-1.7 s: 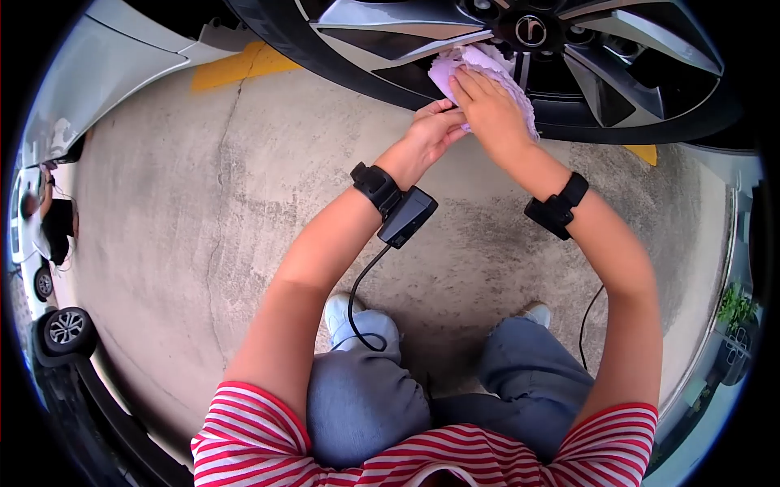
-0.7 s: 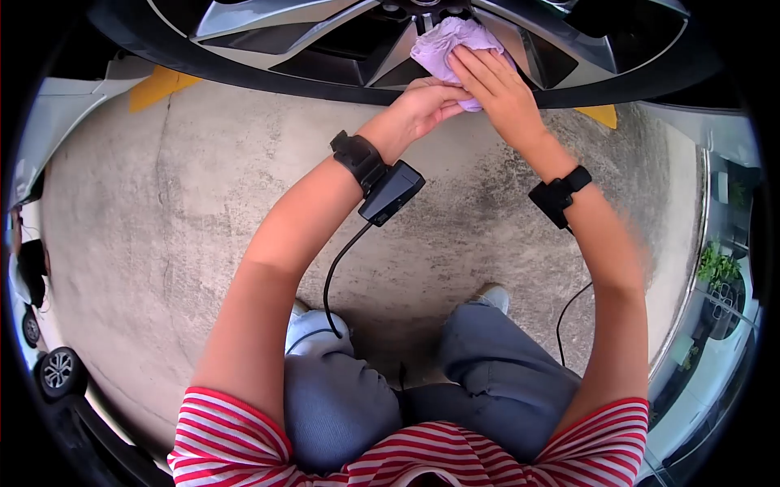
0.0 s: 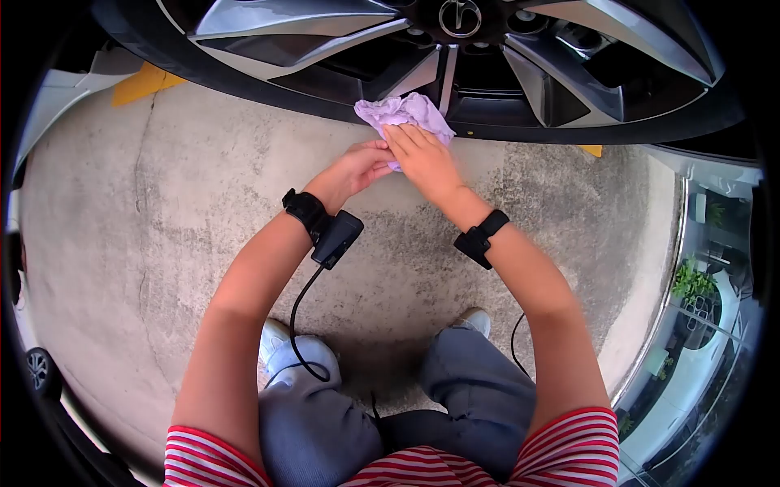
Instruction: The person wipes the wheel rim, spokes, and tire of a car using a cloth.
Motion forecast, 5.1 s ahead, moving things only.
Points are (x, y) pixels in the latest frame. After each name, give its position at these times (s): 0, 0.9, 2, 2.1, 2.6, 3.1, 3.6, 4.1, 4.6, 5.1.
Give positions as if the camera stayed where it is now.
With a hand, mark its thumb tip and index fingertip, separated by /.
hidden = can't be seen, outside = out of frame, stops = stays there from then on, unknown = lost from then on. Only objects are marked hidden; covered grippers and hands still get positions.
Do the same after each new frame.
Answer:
light purple microfiber cloth: (406, 121) (493, 108) (559, 77) (536, 53) (595, 213) (547, 221) (667, 208) (736, 207) hidden (685, 30)
left hand: (396, 152)/(394, 146) (498, 149)/(497, 140) (526, 131)/(529, 112) (507, 113)/(506, 88) (566, 206)/(586, 189) (593, 164)/(591, 115) (650, 197)/(665, 164) (730, 207)/(747, 169) unknown
right hand: (403, 153)/(390, 126) (503, 144)/(494, 111) (545, 116)/(565, 80) (523, 102)/(537, 63) (621, 234)/(656, 194) (554, 222)/(560, 184) (678, 208)/(696, 187) (736, 197)/(748, 194) unknown

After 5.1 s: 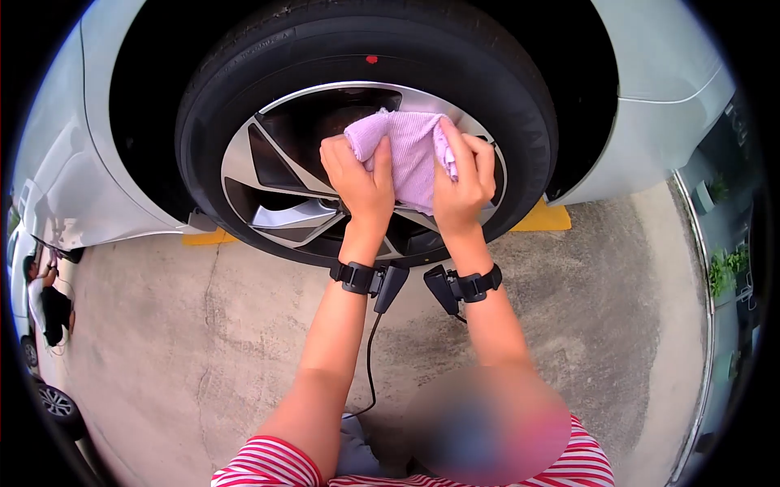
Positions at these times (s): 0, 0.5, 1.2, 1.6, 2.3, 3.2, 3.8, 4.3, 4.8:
light purple microfiber cloth: (408, 156) (408, 170) (401, 179) (458, 173) (489, 164) (399, 202) (403, 200) (456, 193) (495, 204)
left hand: (387, 139)/(363, 137) (398, 160)/(378, 167) (394, 177)/(383, 178) (441, 179)/(435, 180) (483, 171)/(466, 160) (411, 211)/(390, 202) (407, 211)/(393, 202) (442, 201)/(436, 193) (487, 217)/(481, 207)
right hand: (442, 147)/(441, 128) (427, 161)/(430, 148) (413, 173)/(414, 158) (473, 167)/(469, 146) (497, 158)/(490, 136) (401, 203)/(400, 199) (403, 195)/(405, 191) (446, 189)/(453, 182) (494, 211)/(500, 200)

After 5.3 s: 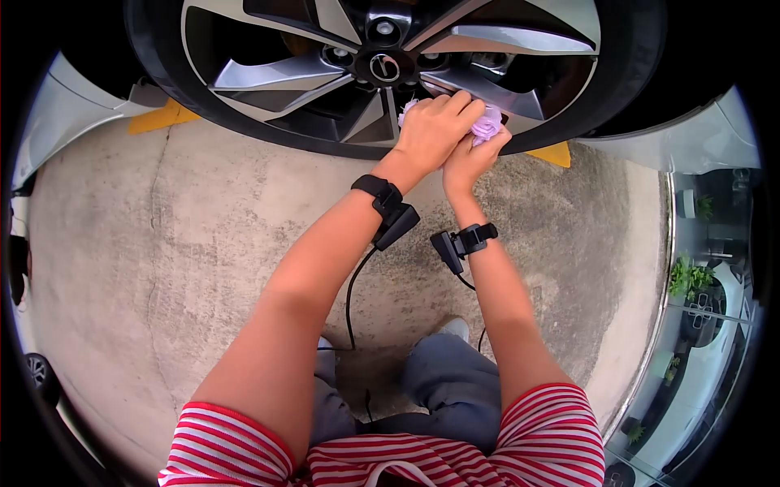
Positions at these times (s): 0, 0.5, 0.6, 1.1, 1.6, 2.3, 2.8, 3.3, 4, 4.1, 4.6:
light purple microfiber cloth: (483, 123) (433, 99) (413, 98) (464, 163) (415, 151) (419, 177) (382, 167) (370, 178) (373, 131) (373, 135) (369, 154)
left hand: (471, 126)/(471, 113) (415, 100)/(413, 89) (397, 105)/(396, 92) (454, 145)/(449, 129) (421, 145)/(422, 130) (417, 149)/(418, 117) (339, 144)/(313, 135) (350, 166)/(350, 148) (351, 108)/(343, 97) (351, 116)/(342, 108) (345, 140)/(340, 132)
right hand: (473, 131)/(493, 125) (426, 104)/(445, 95) (406, 105)/(419, 94) (466, 158)/(467, 147) (407, 164)/(412, 145) (443, 165)/(439, 129) (447, 142)/(428, 128) (394, 178)/(403, 161) (388, 111)/(409, 107) (386, 115)/(408, 112) (380, 134)/(398, 130)

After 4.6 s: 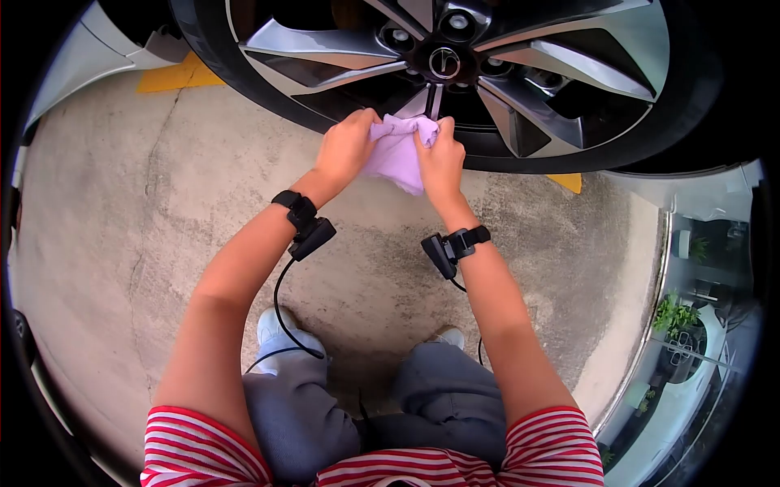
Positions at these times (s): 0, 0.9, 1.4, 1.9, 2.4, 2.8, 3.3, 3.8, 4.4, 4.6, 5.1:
light purple microfiber cloth: (400, 150) (415, 160) (395, 157) (372, 142) (283, 148) (285, 148) (286, 142) (311, 143) (367, 91) (339, 64) (293, 48)
left hand: (377, 131)/(373, 122) (406, 142)/(383, 150) (384, 136)/(375, 159) (355, 128)/(353, 134) (291, 65)/(287, 83) (297, 66)/(296, 86) (283, 69)/(292, 78) (326, 99)/(336, 103) (336, 73)/(310, 46) (305, 40)/(272, 33) (253, 53)/(253, 46)
right hand: (415, 131)/(435, 131) (441, 145)/(450, 138) (420, 131)/(433, 130) (398, 153)/(410, 146) (700, 375)/(633, 389) (670, 459)/(644, 438) outside/(615, 481) (431, 311)/(440, 280) (420, 105)/(415, 57) (404, 87)/(400, 32) (306, 83)/(330, 13)

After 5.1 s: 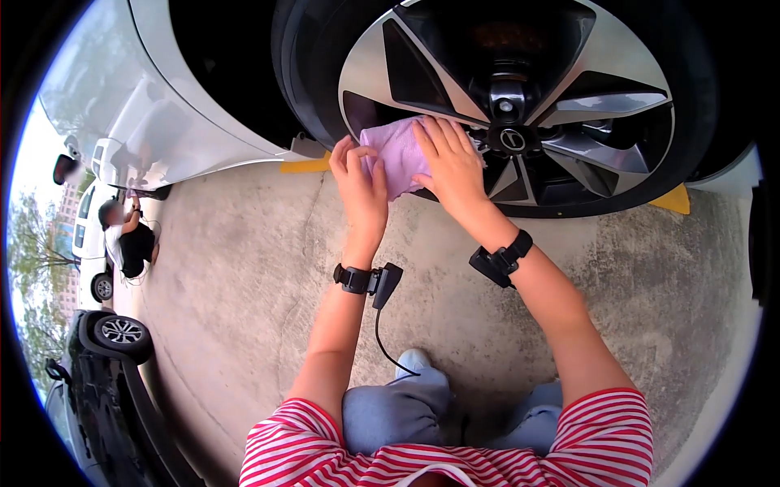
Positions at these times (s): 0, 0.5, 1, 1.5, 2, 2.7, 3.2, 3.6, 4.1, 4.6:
light purple microfiber cloth: (402, 153) (423, 144) (388, 105) (441, 111) (418, 26) (465, 196) (412, 274) (589, 213) hidden hidden
left hand: (376, 160)/(375, 157) (426, 175)/(418, 138) (383, 137)/(380, 105) (430, 136)/(443, 110) (423, 53)/(446, 13) (450, 216)/(475, 183) (439, 238)/(425, 241) (580, 175)/(568, 194) unknown
right hand: (420, 175)/(418, 124) (437, 161)/(424, 136) (415, 126)/(395, 107) (461, 130)/(448, 113) (461, 61)/(453, 16) (485, 214)/(478, 186) (428, 267)/(419, 259) (621, 213)/(605, 177) unknown

